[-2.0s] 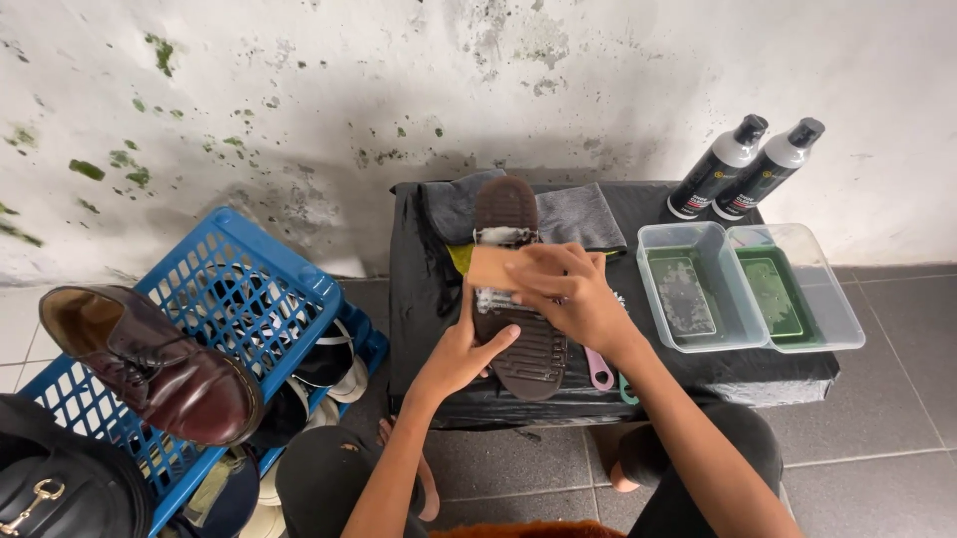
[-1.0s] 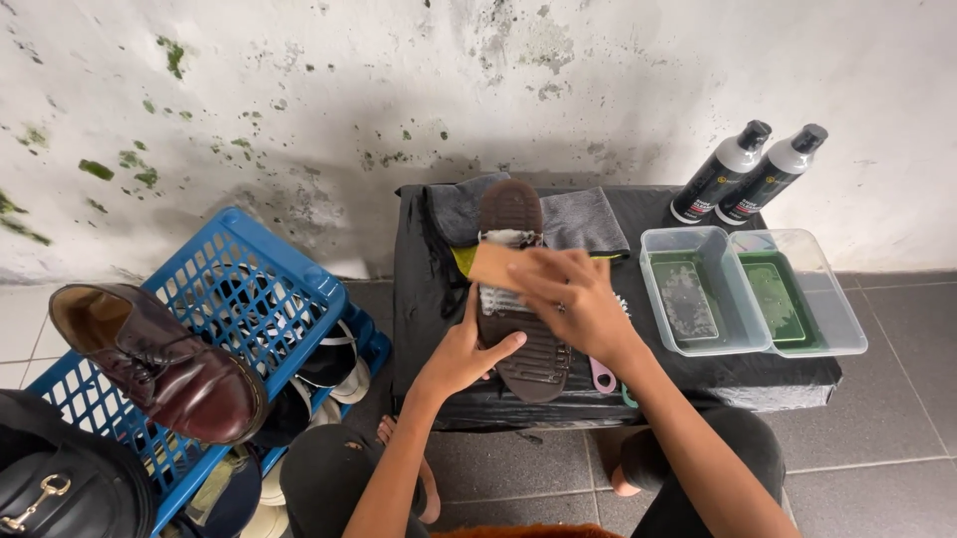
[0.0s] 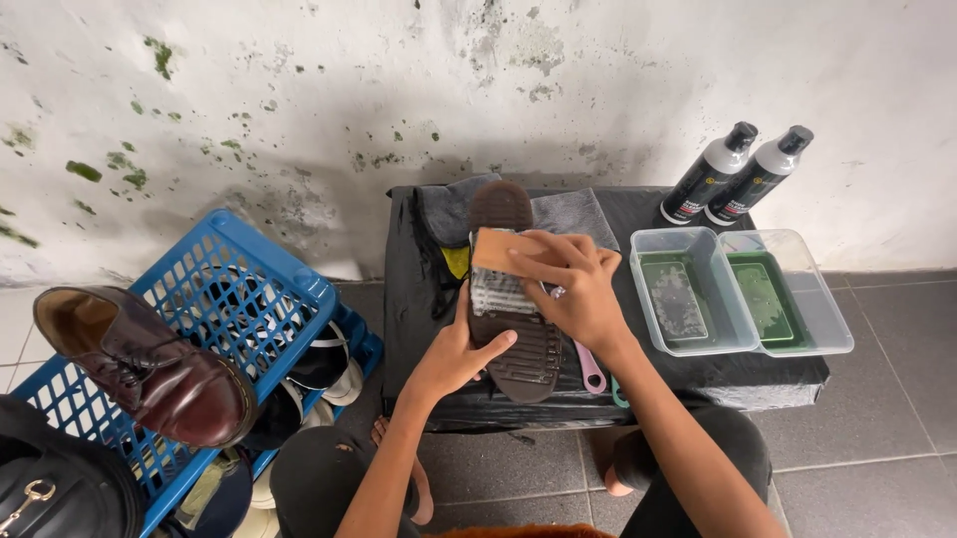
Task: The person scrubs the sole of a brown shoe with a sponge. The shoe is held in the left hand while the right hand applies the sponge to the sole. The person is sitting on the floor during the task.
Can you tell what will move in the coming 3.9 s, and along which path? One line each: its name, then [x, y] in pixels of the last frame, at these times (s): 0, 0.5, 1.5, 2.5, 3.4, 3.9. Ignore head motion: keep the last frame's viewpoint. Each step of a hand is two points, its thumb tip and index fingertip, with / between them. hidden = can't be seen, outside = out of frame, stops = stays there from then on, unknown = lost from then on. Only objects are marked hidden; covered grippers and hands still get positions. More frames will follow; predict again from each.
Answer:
tan wooden block scrub brush: [520, 256] [516, 253] [512, 251] [548, 250] [525, 263] [539, 260]
right hand: [528, 275]/[508, 264] [519, 277]/[505, 265] [518, 276]/[503, 270] [550, 269]/[536, 247] [527, 287]/[517, 268] [545, 287]/[534, 264]

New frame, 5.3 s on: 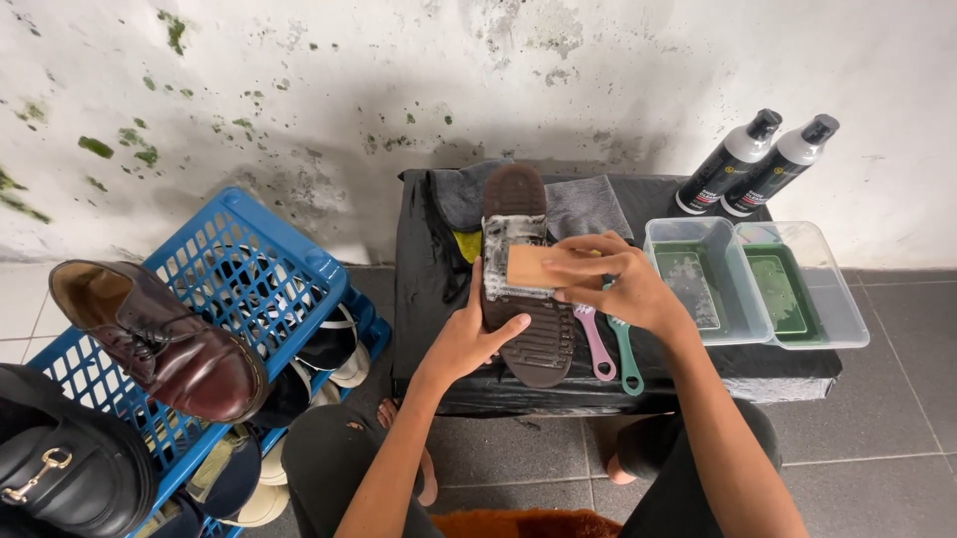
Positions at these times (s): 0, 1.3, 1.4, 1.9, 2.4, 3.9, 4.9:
tan wooden block scrub brush: [553, 267] [533, 267] [535, 261] [527, 274] [529, 275] [549, 264] [554, 260]
right hand: [558, 295]/[550, 265] [538, 295]/[535, 267] [543, 288]/[539, 262] [536, 305]/[527, 274] [539, 303]/[528, 273] [560, 295]/[546, 270] [562, 292]/[555, 267]

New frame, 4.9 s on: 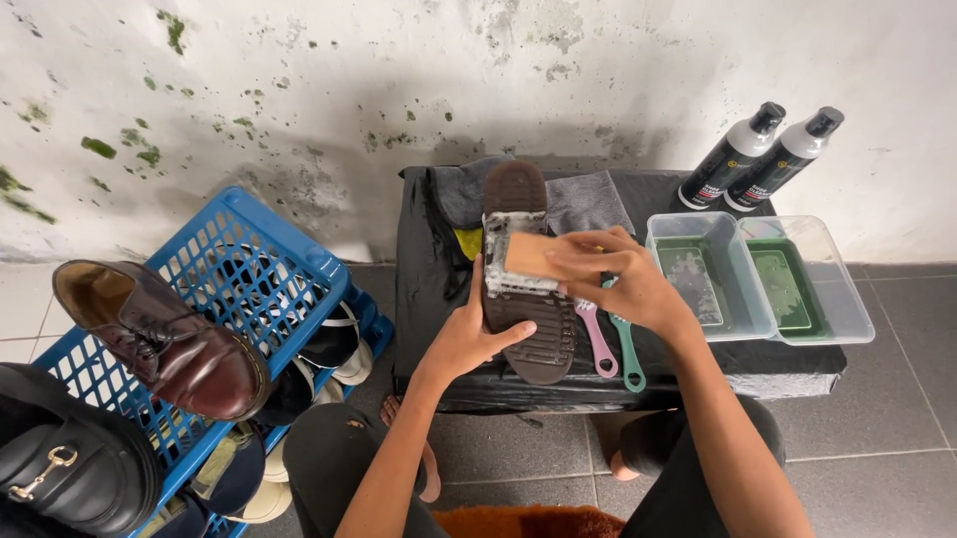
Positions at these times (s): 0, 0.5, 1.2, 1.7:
right hand: [561, 289]/[554, 264] [559, 287]/[548, 263] [577, 299]/[564, 265] [578, 292]/[567, 251]

